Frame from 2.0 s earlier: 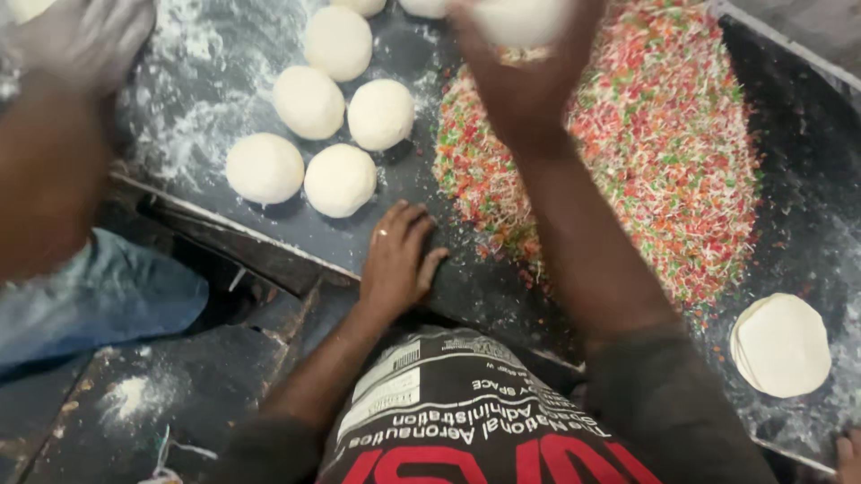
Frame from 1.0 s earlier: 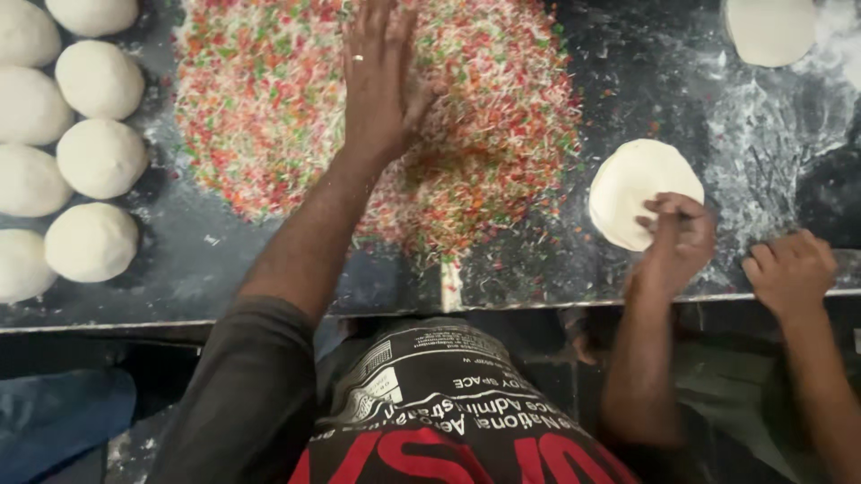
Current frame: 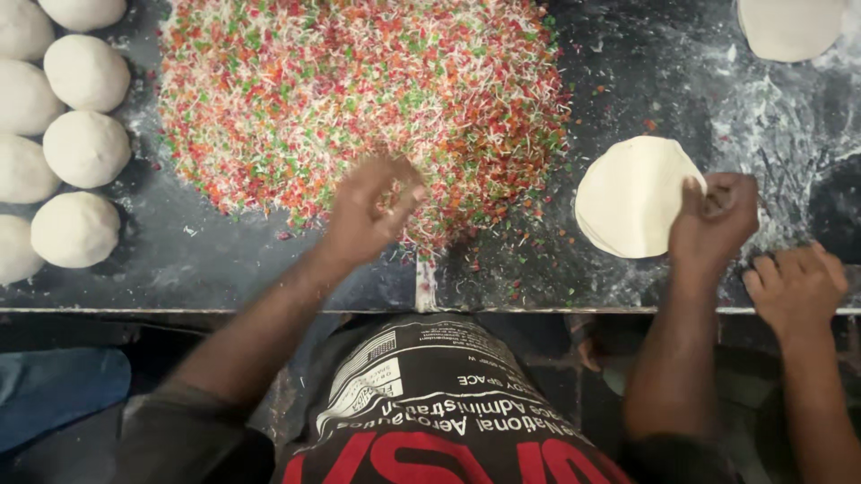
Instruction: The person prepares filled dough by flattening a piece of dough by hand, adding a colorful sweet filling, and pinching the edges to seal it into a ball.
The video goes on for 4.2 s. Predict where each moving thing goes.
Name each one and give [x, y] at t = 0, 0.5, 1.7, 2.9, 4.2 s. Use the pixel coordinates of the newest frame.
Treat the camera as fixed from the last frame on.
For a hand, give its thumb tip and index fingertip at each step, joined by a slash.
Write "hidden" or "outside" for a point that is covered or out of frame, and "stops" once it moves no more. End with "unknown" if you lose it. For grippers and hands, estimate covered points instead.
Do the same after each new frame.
white dough round: [643, 195] [291, 195] [358, 143] [452, 176] [426, 220]
left hand: [423, 191]/[417, 180] [202, 190]/[275, 151] [333, 121]/[386, 102] [425, 140]/[447, 140] [453, 148]/[488, 160]
right hand: [684, 180]/[705, 180] [371, 113]/[398, 34] [371, 160]/[367, 110] [480, 162]/[474, 154] [473, 182]/[465, 150]

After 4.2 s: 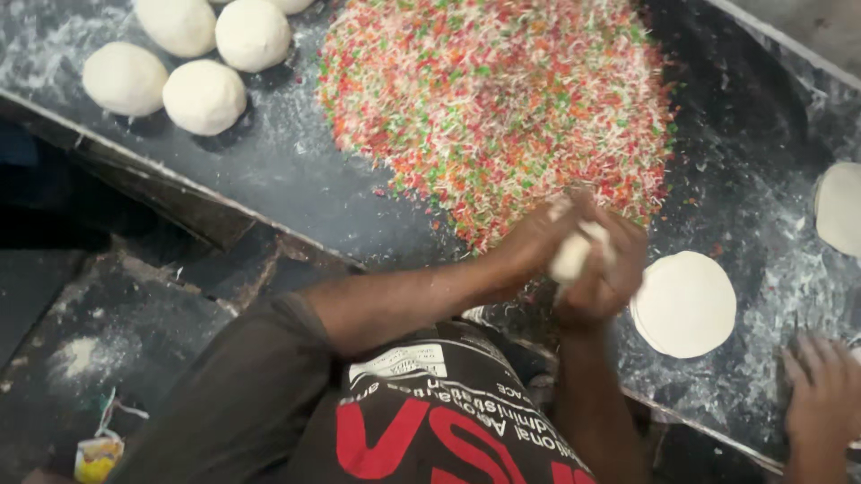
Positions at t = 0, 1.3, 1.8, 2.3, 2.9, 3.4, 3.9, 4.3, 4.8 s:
white dough round: [576, 253] [369, 210] [362, 203] [420, 197] [307, 167] [348, 198] [295, 148] [365, 70] outside
left hand: [580, 196]/[595, 219] [379, 213]/[375, 194] [364, 199]/[358, 182] [432, 212]/[397, 157] [292, 154]/[296, 126] [337, 178]/[338, 160] [285, 125]/[277, 97] outside [371, 156]/[369, 162]
right hand: [607, 236]/[608, 206] [376, 222]/[388, 197] [397, 234]/[368, 201] [461, 168]/[399, 169] [487, 238]/[472, 235] [471, 257]/[475, 247] [466, 263]/[472, 253] [468, 256]/[471, 249] [725, 319]/[723, 323]

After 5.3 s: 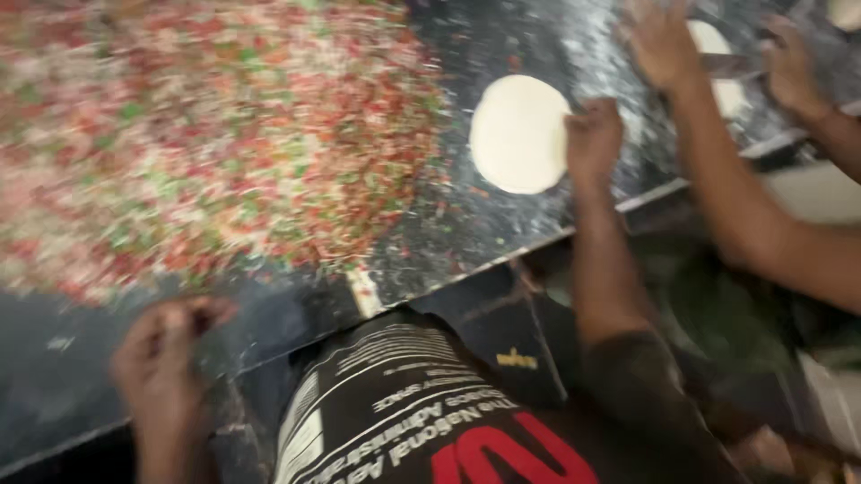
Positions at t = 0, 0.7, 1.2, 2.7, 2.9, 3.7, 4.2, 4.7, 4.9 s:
white dough round: [521, 133] [506, 138] [148, 329] [269, 230] [321, 220] [337, 239] [345, 230] [353, 213] [378, 229]
left hand: [179, 313]/[204, 309] [268, 282]/[297, 271] [13, 408]/[81, 308] [182, 237]/[243, 186] [277, 202]/[307, 181] [275, 207]/[313, 189] [289, 199]/[333, 189] [295, 194]/[346, 183] [343, 201]/[368, 186]
right hand: [565, 120]/[577, 109] [529, 111]/[538, 109] [322, 268]/[322, 170] [304, 271]/[296, 207] [306, 207]/[311, 192] [307, 240]/[304, 233] [324, 212]/[293, 194] [316, 243]/[301, 202] [346, 246]/[310, 207]

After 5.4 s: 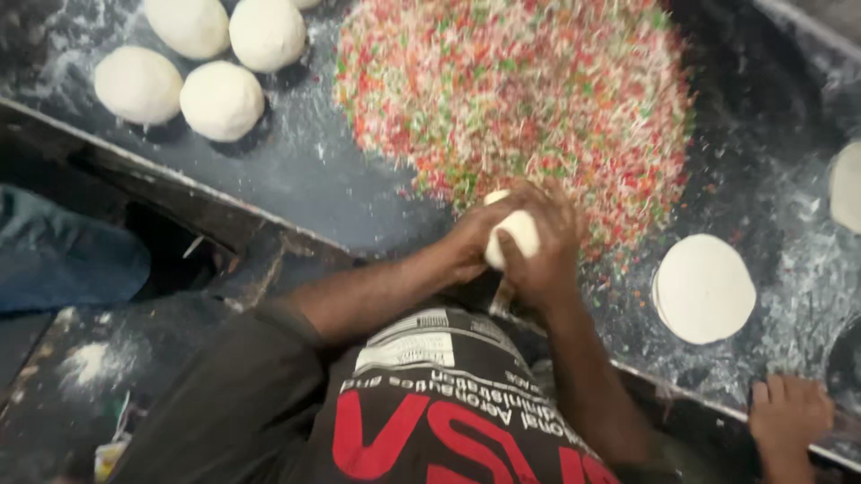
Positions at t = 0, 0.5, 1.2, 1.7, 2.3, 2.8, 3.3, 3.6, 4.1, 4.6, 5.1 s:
white dough round: [513, 234] [367, 224] [277, 220] [296, 209] [232, 184] [73, 85] hidden hidden hidden hidden hidden
white dough round: [704, 288] [704, 288] [704, 288] [704, 288] [704, 288] [704, 288] [717, 303] [690, 301] [619, 189] [422, 208] [467, 197]
left hand: [523, 188]/[543, 199] [423, 194]/[430, 190] [380, 194]/[372, 184] [377, 192]/[367, 173] [332, 169]/[317, 128] [30, 89]/outside unknown
right hand: [504, 232]/[524, 195] [430, 211]/[413, 188] [394, 222]/[371, 202] [396, 219]/[361, 203] [476, 207]/[412, 203] [560, 252]/[540, 241] [739, 322]/[770, 331] [715, 320]/[732, 327] [647, 225]/[642, 218] [602, 105]/[648, 77] [566, 163]/[598, 106]

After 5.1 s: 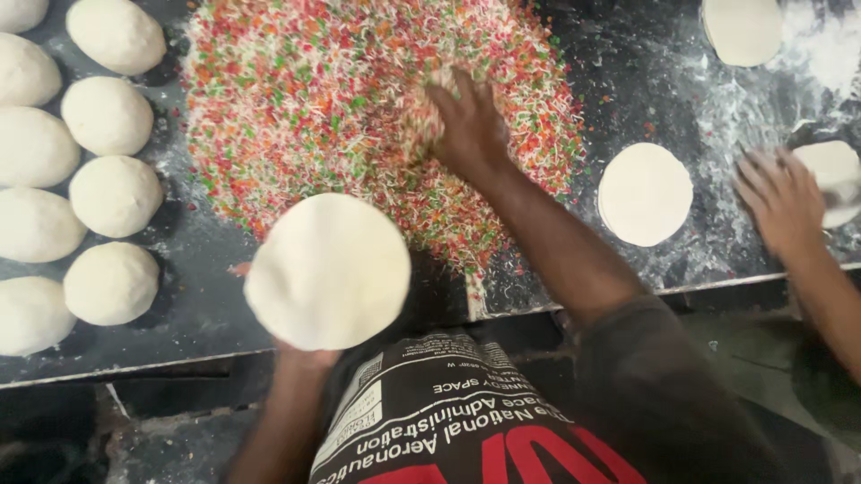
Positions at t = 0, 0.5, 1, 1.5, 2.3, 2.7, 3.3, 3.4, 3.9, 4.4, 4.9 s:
white dough round: [328, 270] [402, 233] [376, 195] [431, 213] [429, 235] [438, 229] [441, 253] [419, 258] [318, 310] [291, 292] [243, 290]
left hand: [250, 274]/[308, 239] [337, 203]/[397, 184] [307, 173]/[380, 139] [399, 181]/[428, 177] [376, 200]/[407, 193] [412, 201]/[440, 199] [429, 218]/[443, 206] [404, 214]/[430, 207] [322, 277]/[322, 264] [292, 273]/[275, 265] [232, 260]/[220, 246]
right hand: [437, 151]/[431, 87] [417, 148]/[420, 105] [457, 176]/[460, 133] [441, 218]/[449, 167] [427, 223]/[425, 196] [437, 206]/[430, 186] [429, 246]/[412, 217] [397, 273]/[393, 224] [320, 301]/[307, 279] [319, 297]/[291, 282] [361, 271]/[345, 254]

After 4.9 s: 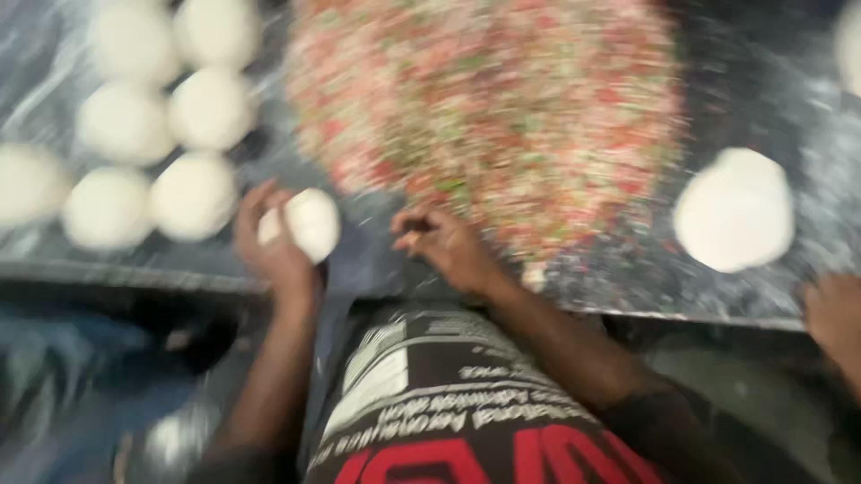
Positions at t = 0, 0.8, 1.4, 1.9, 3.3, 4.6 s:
white dough round: [304, 225] hidden hidden [839, 24] stops
white dough round: [735, 208] [735, 208] [778, 236] [791, 213] [485, 200] [546, 197]
left hand: [294, 195]/[286, 179] [372, 207]/[361, 201] [370, 212]/[369, 207] [453, 227]/[453, 213] [429, 167]/[475, 157] [500, 158]/[515, 166]
right hand: [407, 238]/[396, 217] [830, 59]/[852, 62] [746, 226]/[763, 228] [753, 196]/[787, 191] [523, 153]/[533, 108] [544, 189]/[547, 170]

